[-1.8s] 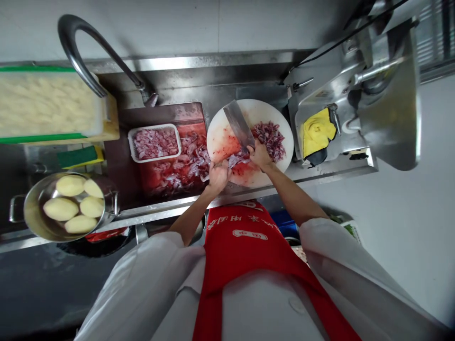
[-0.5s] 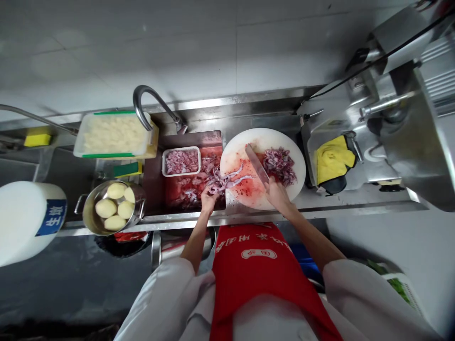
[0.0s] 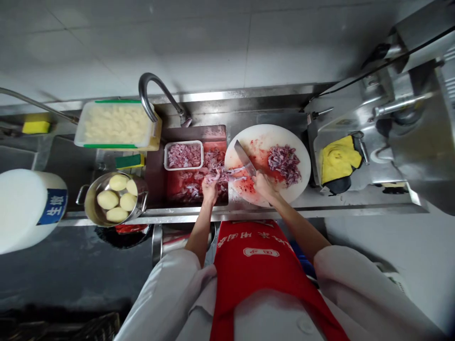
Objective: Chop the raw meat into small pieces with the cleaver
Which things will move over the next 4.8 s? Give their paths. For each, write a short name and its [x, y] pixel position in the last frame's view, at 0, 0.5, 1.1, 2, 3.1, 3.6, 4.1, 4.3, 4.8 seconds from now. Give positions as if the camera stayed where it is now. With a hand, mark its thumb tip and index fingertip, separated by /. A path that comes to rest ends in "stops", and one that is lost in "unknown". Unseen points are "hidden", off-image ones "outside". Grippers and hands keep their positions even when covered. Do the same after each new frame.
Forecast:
steel cleaver: [246, 159] [267, 168] [251, 157] [254, 162] [257, 149] [257, 161] [269, 165] [283, 163] [264, 161]
raw meat piece: [219, 174] [228, 176] [238, 178] [232, 181] [241, 176] hidden hidden hidden hidden
raw meat piece: hidden hidden hidden hidden hidden [186, 183] [238, 170] [252, 174] [244, 180]
right hand: [256, 181]/[256, 179] [273, 185]/[275, 185] [260, 177]/[260, 176] [262, 179]/[263, 178] [262, 173]/[264, 172] [264, 177]/[266, 175] [277, 181]/[278, 180] [289, 180]/[290, 179] [271, 182]/[273, 181]

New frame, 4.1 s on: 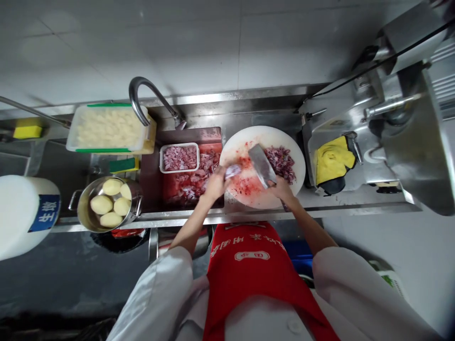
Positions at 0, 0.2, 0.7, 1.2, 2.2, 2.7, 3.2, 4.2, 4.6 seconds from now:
steel cleaver: [262, 166] [276, 164] [257, 162] [236, 161] [242, 184] [234, 161] [289, 173] [251, 173] [242, 171]
raw meat piece: [232, 171] [246, 175] [239, 182] [232, 185] [234, 185] [218, 174] [243, 149] stops
bunch of raw meat strips: hidden hidden hidden hidden hidden hidden [249, 178] [238, 180] [236, 181]
left hand: [229, 178]/[229, 173] [244, 182]/[238, 171] [234, 191]/[230, 180] [230, 187]/[226, 187] [229, 187]/[230, 188] [215, 176]/[215, 177] [248, 182]/[251, 177] [235, 192]/[238, 189] [232, 193]/[235, 191]
right hand: [271, 182]/[272, 181] [282, 181]/[284, 179] [265, 184]/[266, 182] [244, 184]/[248, 180] [251, 204]/[252, 203] [243, 179]/[243, 178] [289, 195]/[290, 194] [264, 188]/[267, 187] [255, 187]/[258, 184]

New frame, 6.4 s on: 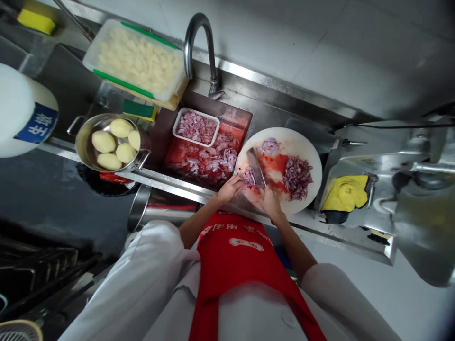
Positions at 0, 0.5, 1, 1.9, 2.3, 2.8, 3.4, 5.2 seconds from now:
steel cleaver: [256, 169] [256, 165] [289, 188] [280, 184] [281, 185] [276, 165] [273, 168] [286, 199]
bunch of raw meat strips: [248, 177] [249, 178] [260, 179] [262, 185] [263, 187] [259, 186] [260, 186] [262, 191]
left hand: [244, 186]/[246, 185] [245, 182]/[250, 181] [255, 181]/[262, 174] [264, 185]/[261, 181] [259, 188]/[256, 187] [249, 188]/[246, 176] [255, 191]/[250, 176] [267, 188]/[267, 172]
right hand: [262, 189]/[263, 189] [263, 187]/[263, 186] [289, 207]/[288, 208] [285, 204]/[285, 200] [287, 205]/[286, 202] [279, 195]/[279, 194] [281, 191]/[281, 189] [283, 214]/[282, 215]

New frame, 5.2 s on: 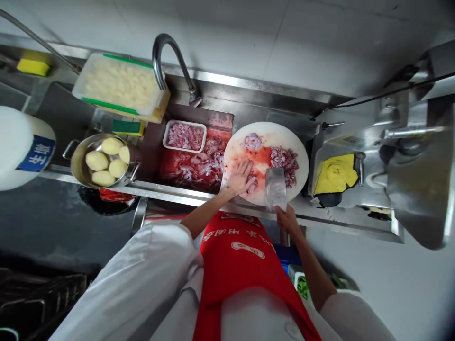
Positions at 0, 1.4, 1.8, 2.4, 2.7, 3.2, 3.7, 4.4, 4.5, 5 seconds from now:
steel cleaver: [276, 189] [276, 184] [268, 149] [247, 162] [249, 164] [260, 184] [250, 186] [250, 160] [247, 147] [255, 151]
raw meat piece: [252, 141] [251, 166] [244, 172] [234, 180] [234, 181] [231, 174] [227, 175] [232, 180] stops
left hand: [255, 181]/[253, 166] [248, 170]/[251, 158] unknown
right hand: [274, 204]/[275, 206] [277, 204]/[275, 204] [263, 175]/[265, 174] [251, 182]/[253, 181] [257, 183]/[258, 182] [271, 202]/[273, 201] [260, 204]/[263, 203] [258, 183]/[260, 183] [250, 175]/[254, 174] [262, 173]/[266, 170]

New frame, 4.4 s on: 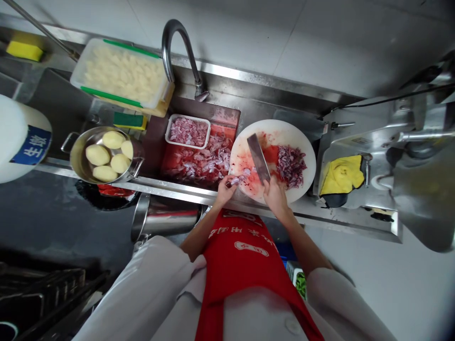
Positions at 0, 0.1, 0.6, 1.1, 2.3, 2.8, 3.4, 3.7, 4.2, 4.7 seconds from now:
steel cleaver: [259, 159] [257, 145] [264, 149] [266, 173] [255, 170] [243, 157] [251, 155] [247, 164] [236, 167] [260, 160]
raw meat piece: [240, 179] [240, 178] [240, 178] [234, 171] [239, 164] [234, 165] [235, 184] [234, 185] [232, 182] [245, 174]
left hand: [240, 183]/[235, 179] [240, 183]/[234, 180] [240, 180]/[234, 179] [236, 170]/[232, 170] [234, 159]/[230, 157] [233, 160]/[228, 159] [235, 189]/[230, 188] [234, 189]/[229, 189] [233, 184]/[228, 185] [240, 175]/[238, 172]
right hand: [267, 183]/[269, 183] [260, 174]/[263, 174] [271, 172]/[274, 170] [275, 188]/[276, 187] [264, 190]/[265, 192] [248, 178]/[251, 177] [257, 178]/[259, 176] [258, 181]/[260, 179] [247, 186]/[249, 183] [267, 183]/[269, 183]

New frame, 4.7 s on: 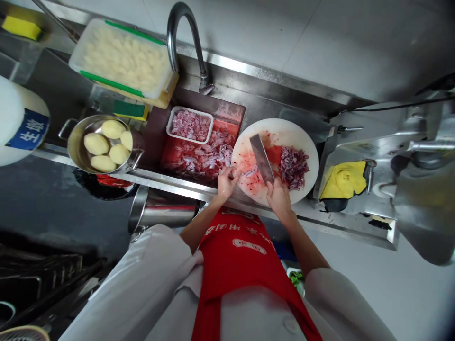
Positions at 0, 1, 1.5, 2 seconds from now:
steel cleaver: [262, 159] [309, 194] [319, 180] [313, 167]
left hand: [241, 173]/[239, 171] [275, 178]/[270, 178] [226, 131]/[226, 140] unknown
right hand: [268, 184]/[270, 183] [306, 214]/[304, 214] [318, 200]/[317, 199] [305, 191]/[305, 191]

